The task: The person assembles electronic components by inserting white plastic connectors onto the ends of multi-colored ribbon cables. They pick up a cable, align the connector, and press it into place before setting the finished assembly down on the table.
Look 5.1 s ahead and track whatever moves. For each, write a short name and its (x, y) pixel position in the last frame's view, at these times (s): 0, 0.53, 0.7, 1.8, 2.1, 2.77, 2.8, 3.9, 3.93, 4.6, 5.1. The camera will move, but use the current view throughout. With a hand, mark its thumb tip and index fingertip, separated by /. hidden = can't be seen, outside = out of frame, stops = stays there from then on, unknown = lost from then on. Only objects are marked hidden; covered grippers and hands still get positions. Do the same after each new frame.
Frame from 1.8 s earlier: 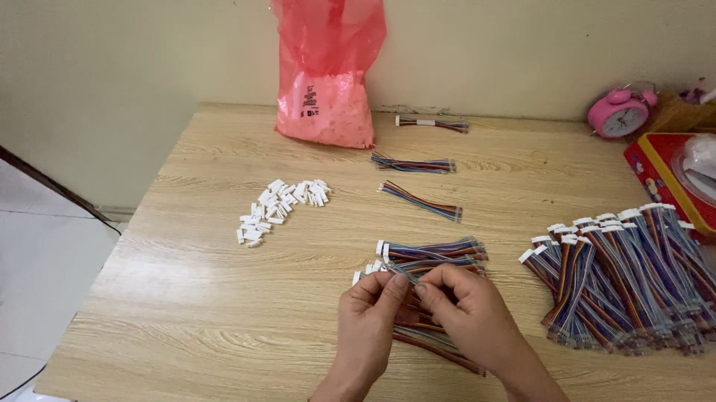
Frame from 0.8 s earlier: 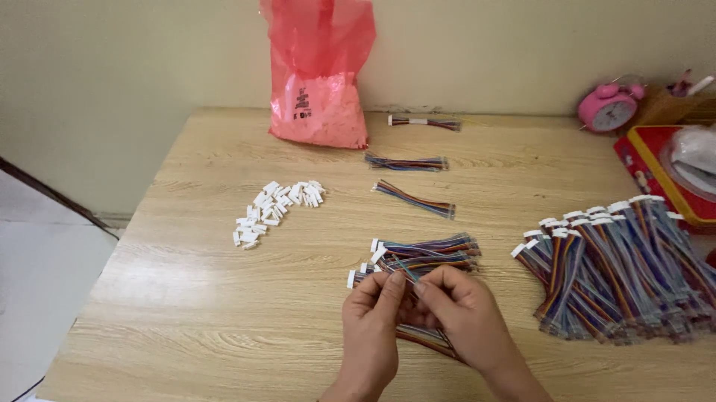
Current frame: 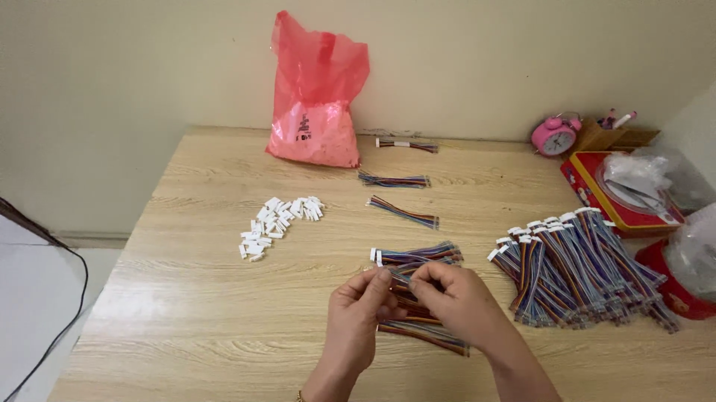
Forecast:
left hand: (384, 274)/(393, 279) (381, 276)/(392, 279) (380, 273)/(389, 273) (385, 269)/(394, 278) (385, 271)/(392, 275) (374, 289)/(380, 295) (375, 289)/(381, 296) (372, 283)/(380, 292) (372, 283)/(380, 292) (376, 280)/(384, 290) (380, 279)/(388, 289)
right hand: (415, 285)/(416, 293) (412, 285)/(416, 292) (407, 281)/(404, 279) (404, 277)/(402, 282) (400, 276)/(398, 277) (404, 282)/(405, 287) (404, 283)/(405, 289) (402, 286)/(408, 293) (402, 287)/(408, 292) (406, 286)/(412, 291) (408, 284)/(415, 290)

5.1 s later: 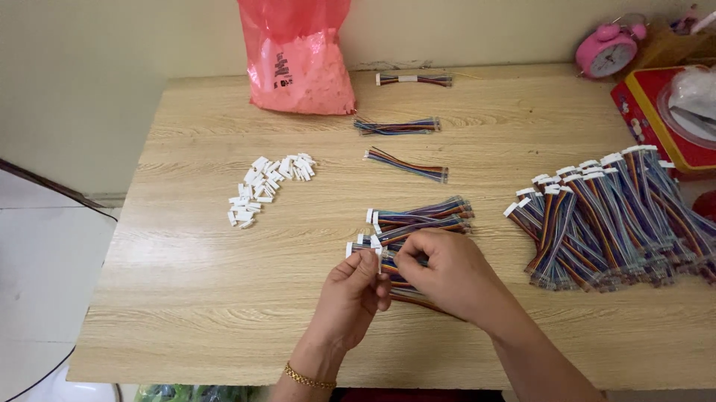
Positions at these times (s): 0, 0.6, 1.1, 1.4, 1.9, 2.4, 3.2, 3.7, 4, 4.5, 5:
multi-colored ribbon cable: (427, 266) (448, 275) (452, 276) (436, 274) (438, 274) (452, 281) (451, 277) (454, 279) (451, 279) (459, 277) (459, 273)
left hand: (368, 252)/(379, 263) (372, 254)/(382, 263) (370, 251)/(382, 261) (369, 252)/(381, 263) (376, 257)/(386, 259) (376, 257)/(387, 266) (373, 256)/(382, 269) (375, 254)/(381, 268) (375, 255)/(383, 270) (382, 261)/(392, 265) (384, 263)/(391, 272)

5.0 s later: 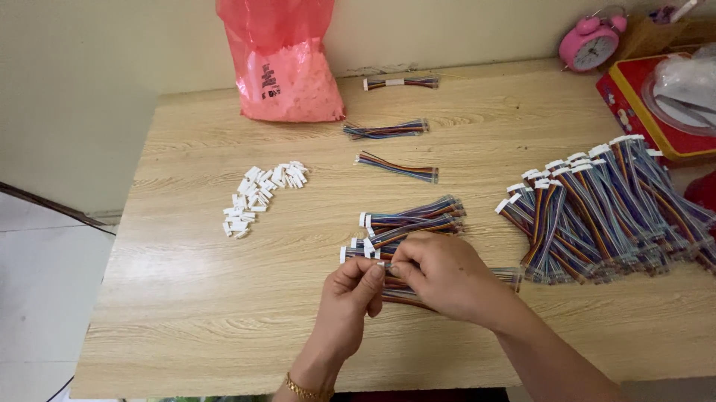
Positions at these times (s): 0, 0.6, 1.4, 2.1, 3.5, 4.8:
multi-colored ribbon cable: (451, 274) (422, 257) (402, 234) stops
white plastic connector: (381, 266) (366, 254) (346, 240) hidden hidden hidden
multi-colored ribbon cable: (397, 169) (397, 169) (396, 172) (350, 220) (389, 244) (403, 254)
left hand: (377, 267)/(384, 276) (363, 259)/(371, 260) (352, 242)/(339, 223) (380, 236)/(384, 251) (324, 221)/(330, 227) (373, 253)/(380, 258)
right hand: (393, 267)/(402, 267) (376, 258)/(385, 259) (421, 181)/(424, 173) (393, 251)/(382, 246) (441, 264)/(434, 269) (387, 261)/(381, 262)

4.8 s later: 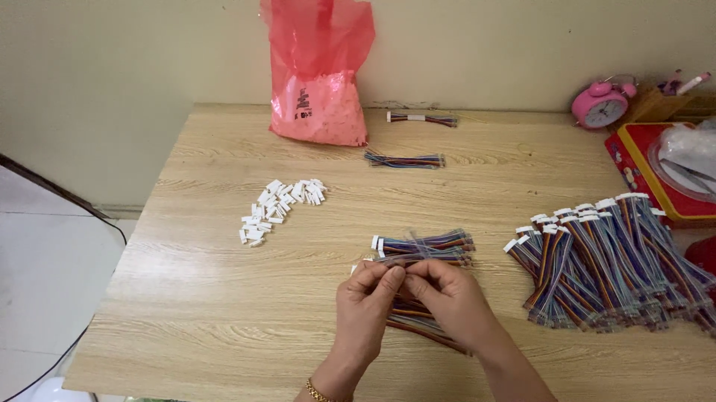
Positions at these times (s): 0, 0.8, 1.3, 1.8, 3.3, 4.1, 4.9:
multi-colored ribbon cable: (431, 274) (439, 274) (450, 276) (452, 276) (439, 277) (430, 258) (441, 272)
left hand: (398, 270)/(404, 275) (396, 274)/(401, 274) (398, 273)/(403, 275) (397, 277)/(404, 280) (385, 272)/(393, 278) (280, 223)/(276, 217) (362, 261)/(368, 248)
right hand: (409, 279)/(402, 279) (408, 280)/(408, 289) (412, 284)/(412, 289) (417, 296)/(417, 299) (403, 281)/(407, 291) (397, 267)/(399, 278) (402, 275)/(402, 284)

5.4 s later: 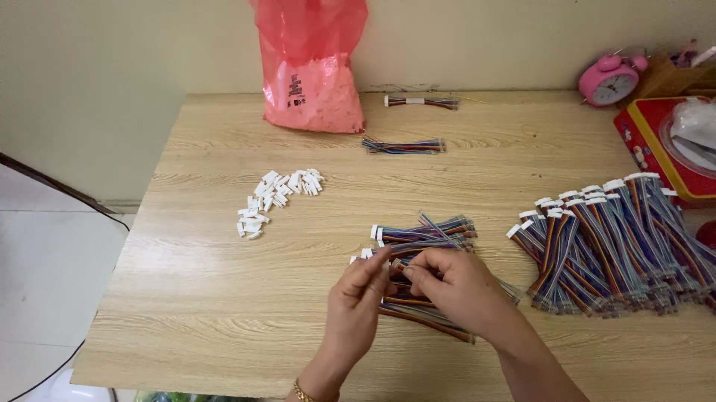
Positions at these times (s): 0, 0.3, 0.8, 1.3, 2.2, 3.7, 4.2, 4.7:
multi-colored ribbon cable: (454, 270) (452, 271) (455, 271) (459, 269) (466, 269) stops
white plastic connector: (368, 258) (373, 260) (381, 265) (385, 268) stops
left hand: (384, 274)/(391, 252) (390, 281)/(393, 253) (372, 266)/(383, 251) (376, 268)/(388, 253) (384, 274)/(390, 257) stops
right hand: (407, 271)/(411, 282) (402, 271)/(404, 283) (401, 281)/(410, 291) (399, 283)/(405, 285) (404, 282)/(417, 287) stops

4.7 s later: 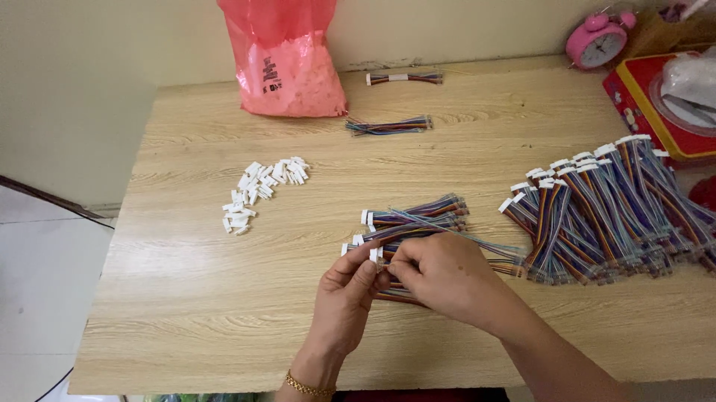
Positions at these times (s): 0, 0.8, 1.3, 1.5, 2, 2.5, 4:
multi-colored ribbon cable: (456, 252) (455, 251) (456, 251) (456, 251) (456, 253) (449, 253) (398, 248)
white plastic connector: (374, 257) (374, 255) (376, 256) (377, 257) (381, 258) (379, 258) (338, 257)
left hand: (371, 263)/(377, 243) (370, 262)/(381, 266) (372, 267)/(382, 265) (374, 265)/(385, 264) (379, 267)/(388, 265) (375, 268)/(381, 258) (328, 263)/(333, 250)
right hand: (394, 267)/(400, 269) (391, 269)/(399, 269) (393, 268)/(398, 267) (392, 268)/(400, 271) (395, 269)/(401, 270) (391, 270)/(395, 271) (425, 242)/(426, 248)

